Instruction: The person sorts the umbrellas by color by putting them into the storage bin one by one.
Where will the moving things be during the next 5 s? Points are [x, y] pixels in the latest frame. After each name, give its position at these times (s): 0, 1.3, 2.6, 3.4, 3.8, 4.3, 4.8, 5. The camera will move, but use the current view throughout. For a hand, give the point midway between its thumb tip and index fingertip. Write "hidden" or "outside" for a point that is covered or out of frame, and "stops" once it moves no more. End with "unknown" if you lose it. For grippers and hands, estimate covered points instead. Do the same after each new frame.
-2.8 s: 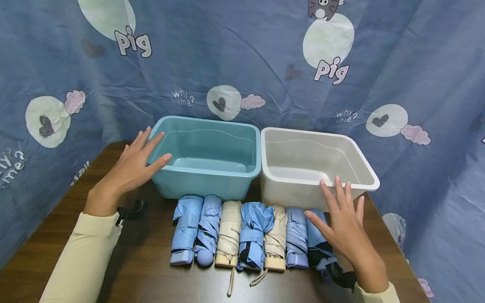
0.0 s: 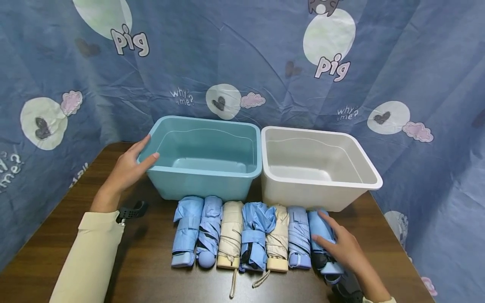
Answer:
blue folded umbrella with black lining: [324, 242] [321, 222] [234, 144] [190, 138] [182, 143] [179, 151] [180, 154] [180, 155]
right hand: [308, 221] [311, 196] [229, 120] [186, 117] [178, 123] [174, 134] [175, 140] [174, 143]

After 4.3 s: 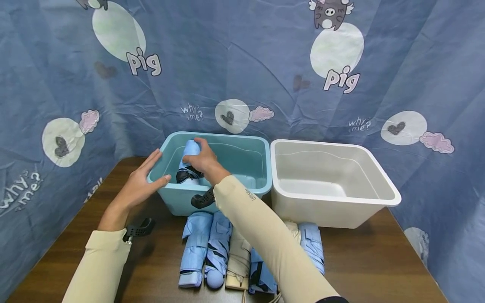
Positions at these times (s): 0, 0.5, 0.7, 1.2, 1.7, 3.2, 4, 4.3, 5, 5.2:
blue folded umbrella with black lining: [189, 164] [189, 167] [189, 169] [184, 178] stops
right hand: [184, 148] [184, 154] [184, 156] [183, 165] [178, 162] [264, 197] [306, 232] [314, 237] stops

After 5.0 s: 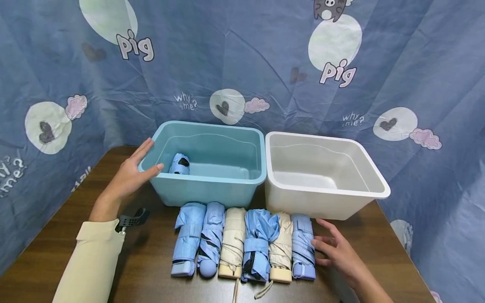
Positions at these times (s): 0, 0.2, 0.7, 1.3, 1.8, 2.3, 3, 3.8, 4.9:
periwinkle folded umbrella with flat handle: [303, 247] [303, 247] [303, 247] [301, 248] [301, 247] [305, 248] [310, 248] [305, 243] [268, 202]
right hand: [306, 227] [304, 227] [298, 226] [289, 231] [287, 234] [292, 236] [297, 234] [292, 225] [262, 175]

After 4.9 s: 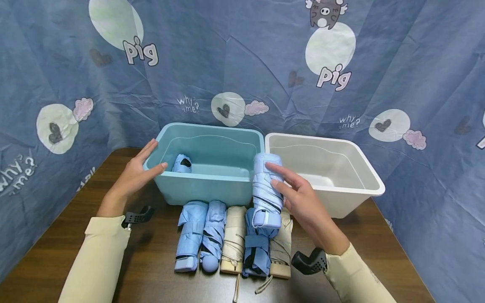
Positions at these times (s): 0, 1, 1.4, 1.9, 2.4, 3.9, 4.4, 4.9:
periwinkle folded umbrella with flat handle: [268, 191] [223, 149] [207, 145] [202, 150] [205, 155] [198, 168] stops
right hand: [261, 172] [220, 134] [203, 132] [197, 138] [199, 145] [194, 152] [192, 150] [192, 146]

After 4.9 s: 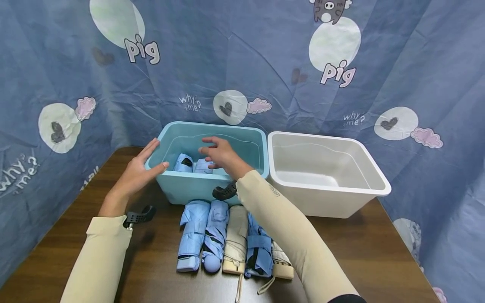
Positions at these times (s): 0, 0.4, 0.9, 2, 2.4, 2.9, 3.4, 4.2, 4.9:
cream folded umbrella: [281, 258] [281, 258] [281, 258] [281, 258] [281, 258] [281, 258] [281, 258] [291, 251] [289, 257]
right hand: [194, 145] [205, 143] [223, 144] [285, 170] [294, 190] [296, 207] [288, 220] [276, 224] [271, 227]

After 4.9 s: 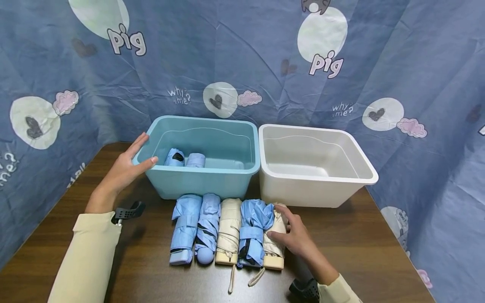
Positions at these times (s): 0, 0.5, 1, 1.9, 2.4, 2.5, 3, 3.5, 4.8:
cream folded umbrella: [274, 237] [275, 238] [288, 238] [304, 232] [310, 226] [312, 225] [319, 216] [324, 198] [299, 145]
right hand: [263, 218] [263, 220] [277, 220] [294, 214] [302, 208] [304, 206] [310, 196] [315, 178] [294, 129]

